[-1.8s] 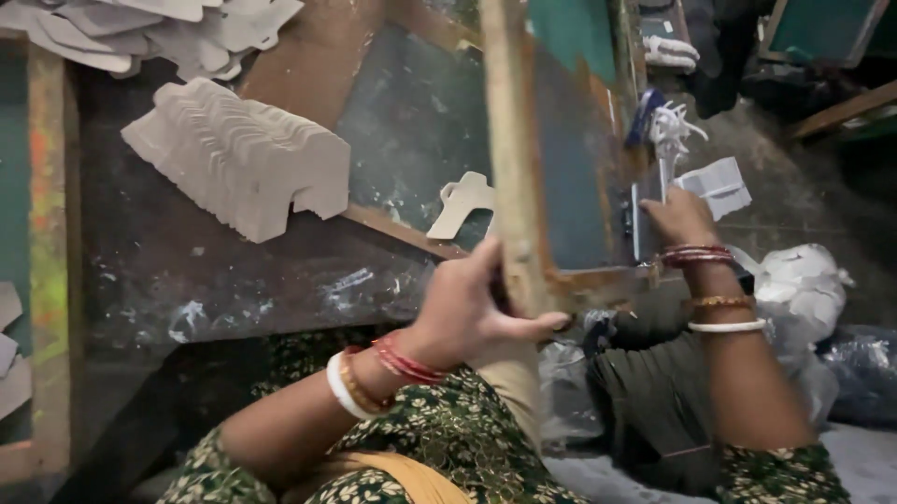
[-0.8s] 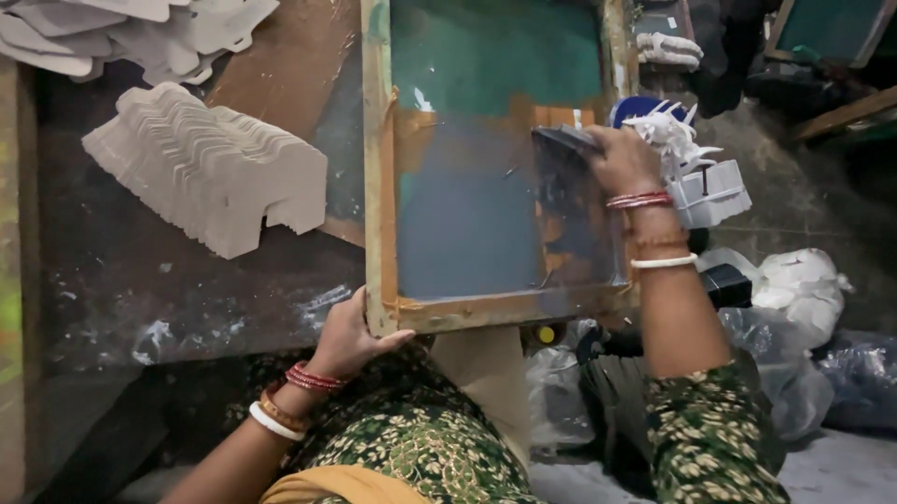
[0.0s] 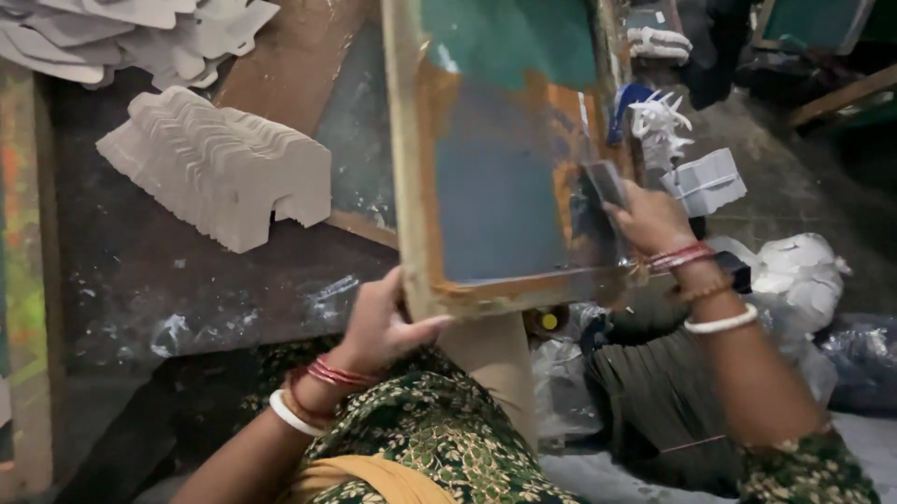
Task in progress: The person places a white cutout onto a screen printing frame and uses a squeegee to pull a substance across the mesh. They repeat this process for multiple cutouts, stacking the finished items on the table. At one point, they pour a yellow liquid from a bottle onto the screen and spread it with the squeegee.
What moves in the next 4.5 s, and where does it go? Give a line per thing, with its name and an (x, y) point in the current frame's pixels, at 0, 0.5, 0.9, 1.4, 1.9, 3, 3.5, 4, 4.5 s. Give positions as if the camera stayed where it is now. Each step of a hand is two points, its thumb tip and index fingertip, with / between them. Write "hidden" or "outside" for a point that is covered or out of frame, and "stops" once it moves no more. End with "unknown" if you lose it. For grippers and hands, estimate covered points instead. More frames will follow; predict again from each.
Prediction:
wooden screen printing frame with green mesh: (512, 133) (516, 129) (507, 141) (502, 138) (516, 145) (502, 132) (614, 113) (690, 158) (669, 134)
flat squeegee: (605, 189) (598, 163) (577, 208) (583, 230) (538, 192) (454, 263) (711, 228) hidden hidden
left hand: (449, 323)/(435, 273) (454, 310)/(434, 277) (430, 319)/(405, 285) (427, 322)/(401, 288) (422, 327)/(375, 314) (412, 316)/(372, 298) (469, 369)/(484, 329) (439, 187)/(441, 187) (342, 214)/(342, 196)
right hand: (610, 207)/(613, 191) (605, 172)/(608, 160) (608, 218)/(599, 207) (599, 235)/(579, 239) (558, 193)/(550, 174) (457, 287)/(444, 260) (651, 259)/(672, 236) (751, 319)/(779, 282) (699, 260)/(725, 267)

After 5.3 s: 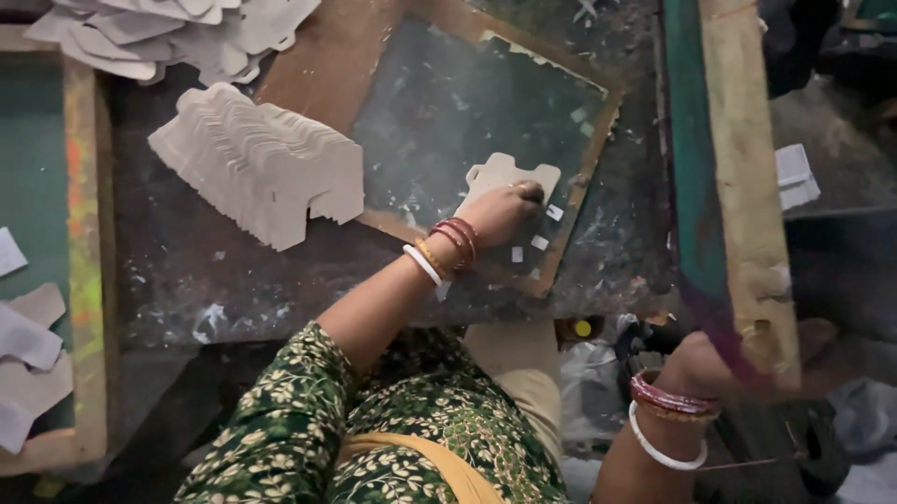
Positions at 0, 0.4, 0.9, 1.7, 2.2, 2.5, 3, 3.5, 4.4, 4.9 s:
wooden screen printing frame with green mesh: (722, 161) (720, 163) (554, 137) (543, 134) (540, 135) (539, 135) (544, 125) (657, 130) (688, 147) (675, 156)
flat squeegee: (841, 280) (843, 276) (546, 223) (604, 211) (515, 141) (500, 214) (515, 258) (777, 259) (803, 256) (789, 271)
white cutout: (507, 186) (510, 208) hidden hidden hidden hidden hidden (498, 207) hidden hidden
white cutout: hidden hidden hidden hidden hidden hidden hidden hidden (417, 174) (485, 192)
left hand: (526, 221)/(539, 215) (519, 267)/(533, 238) (437, 302)/(436, 287) (437, 318)/(413, 301) (429, 322)/(407, 294) (428, 323)/(404, 301) (447, 338)/(439, 306) (462, 181)/(461, 173) (438, 201)/(448, 198) (500, 231)/(523, 212)
right hand: (791, 327)/(848, 337) (790, 320)/(838, 330) (576, 233)/(567, 218) (606, 218)/(620, 210) (525, 157)/(512, 133) (505, 232)/(490, 217) (531, 284)/(530, 263) (739, 300)/(780, 306) (748, 300)/(804, 305) (724, 307)/(797, 321)

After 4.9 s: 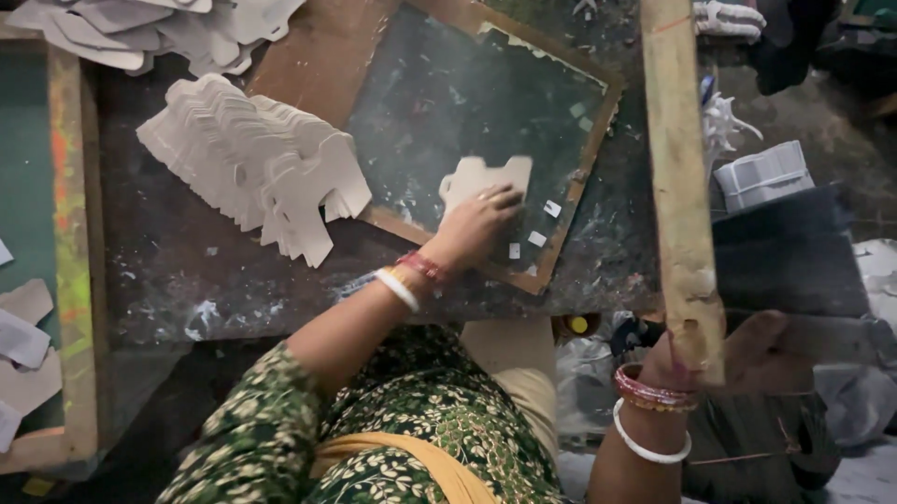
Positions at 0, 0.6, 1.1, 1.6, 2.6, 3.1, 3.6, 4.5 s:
wooden screen printing frame with green mesh: (680, 154) (703, 158) (697, 156) (705, 151) (546, 131) (544, 130) (548, 122) (705, 130)
flat squeegee: (792, 273) (816, 268) (808, 263) (823, 251) (509, 209) (501, 224) (563, 237) hidden
white cutout: (485, 188) (513, 178) (507, 195) (523, 171) hidden hidden hidden hidden
left hand: (499, 227)/(523, 208) (526, 223)/(543, 212) (516, 260)/(533, 231) (533, 219)/(550, 205) (435, 311)/(413, 286) (425, 318)/(401, 290) (451, 332)/(441, 292) (368, 198)/(359, 171)
right hand: (725, 309)/(798, 323) (791, 313)/(831, 308) (783, 308)/(823, 297) (795, 302)/(833, 278) (526, 217)/(515, 200) (509, 246)/(487, 227) (578, 274)/(590, 249) (748, 328)/(810, 326)

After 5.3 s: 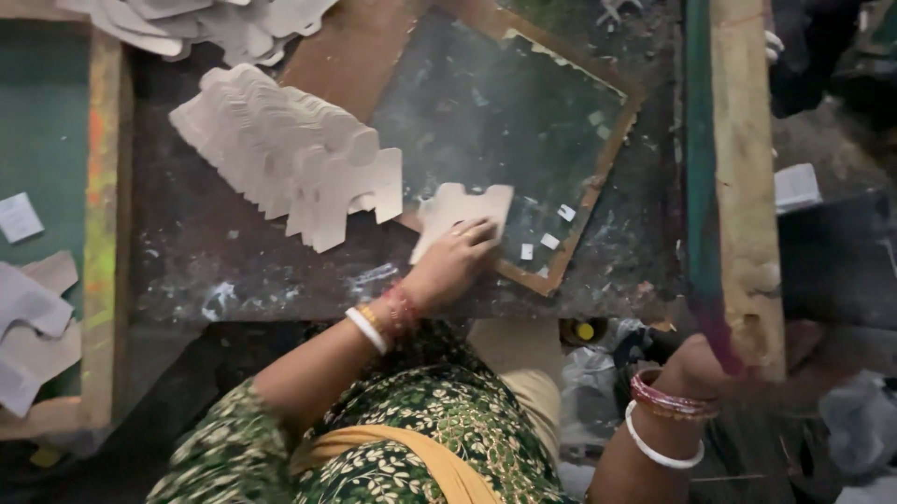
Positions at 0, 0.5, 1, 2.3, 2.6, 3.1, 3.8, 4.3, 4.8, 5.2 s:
wooden screen printing frame with green mesh: (729, 161) (730, 168) (611, 127) (580, 122) (664, 139) (689, 135) (726, 161) (730, 172) (644, 146) (558, 132)
flat squeegee: (834, 280) (844, 276) (641, 260) (614, 259) (750, 256) (789, 265) (826, 295) (839, 278) (730, 253) (520, 201)
white cutout: (462, 214) (515, 199) (494, 204) (494, 204) (515, 206) hidden hidden hidden hidden hidden
white cutout: (353, 185) (353, 185) (353, 185) (353, 185) (353, 185) (359, 191) (402, 203) (519, 192) (508, 205) hidden
left hand: (479, 250)/(493, 234) (526, 247)/(542, 232) (498, 287)/(512, 280) (465, 321)/(480, 263) (478, 186)/(473, 183) (403, 226)/(410, 208) (417, 239)/(435, 221) (526, 236)/(545, 226) (520, 288)/(533, 275) (439, 314)/(413, 291)
right hand: (791, 324)/(849, 324) (767, 324)/(820, 333) (640, 287)/(652, 270) (603, 276)/(611, 254) (735, 302)/(762, 278) (716, 305)/(776, 316) (806, 332)/(842, 318) (801, 336)/(863, 336) (715, 299)/(738, 281) (528, 209)/(525, 197)

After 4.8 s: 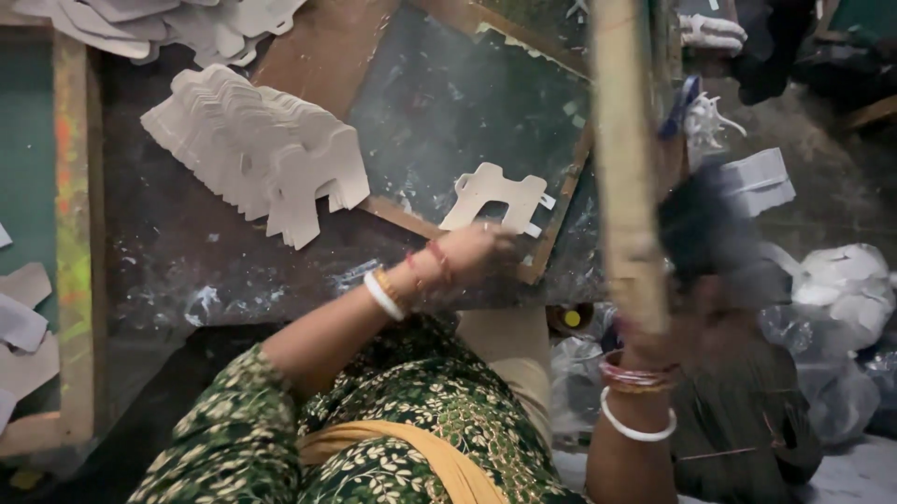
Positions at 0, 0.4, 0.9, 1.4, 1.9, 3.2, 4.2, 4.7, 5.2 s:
wooden screen printing frame with green mesh: (631, 133) (545, 120) (538, 129) (547, 108) (673, 124) (695, 149) (538, 121) (536, 128) (545, 122)
flat squeegee: (715, 238) (508, 190) (494, 238) (557, 232) (770, 243) (789, 263) (606, 198) (492, 150) (490, 224)
white cutout: (496, 195) hidden hidden hidden (491, 167) hidden hidden hidden hidden
white cutout: (320, 172) (320, 172) (320, 172) (320, 172) (320, 172) (501, 196) hidden hidden hidden
left hand: (509, 278)/(522, 265) (428, 306)/(402, 283) (416, 315)/(393, 293) (445, 322)/(438, 290) (452, 146)/(447, 140) (512, 238)/(531, 225) (431, 299)/(407, 273) (423, 307)/(397, 281) (425, 310)/(398, 281)
right hand: (702, 283)/(723, 265) (517, 198)/(513, 186) (498, 257)/(483, 240) (569, 269)/(573, 247) (710, 287)/(758, 291) (768, 304)/(807, 289) (604, 216)/(617, 210) (514, 168)/(499, 147) (496, 241)/(483, 228)

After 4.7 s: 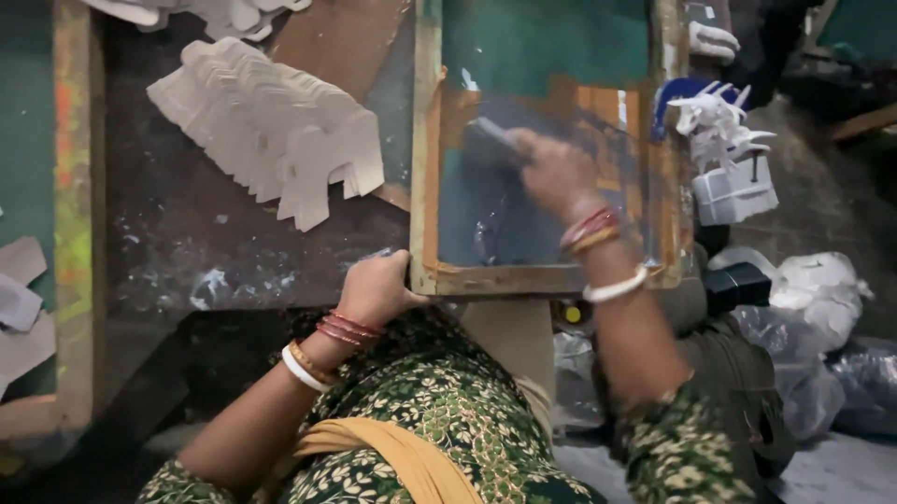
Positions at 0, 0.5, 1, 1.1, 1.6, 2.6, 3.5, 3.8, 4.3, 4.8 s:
wooden screen printing frame with green mesh: (547, 119) (556, 113) (572, 92) (616, 103) (698, 117) (713, 131) (553, 111) (557, 114) (555, 107) (673, 95)
flat squeegee: (502, 140) (498, 215) (594, 216) (647, 226) (786, 243) (817, 246) (524, 145) (514, 178) (571, 213) (776, 221)
white cutout: (334, 154) (334, 154) (334, 154) (334, 154) (401, 159) (519, 168) hidden hidden hidden (505, 181)
left hand: (428, 298)/(402, 271) (430, 300)/(402, 271) (465, 302)/(464, 252) (476, 245)/(488, 217) (394, 95)/(385, 81) (531, 234)/(544, 202) (434, 294)/(410, 268) (429, 297)/(408, 269) (448, 299)/(442, 255) (478, 149)/(472, 141)
right hand: (524, 159)/(509, 137) (504, 233)/(491, 219) (591, 253)/(602, 237) (650, 261)/(661, 248) (705, 268)/(769, 277) (745, 280)/(821, 285) (539, 160)/(534, 149) (522, 201)/(507, 182) (581, 250)/(583, 235) (750, 266)/(792, 246)

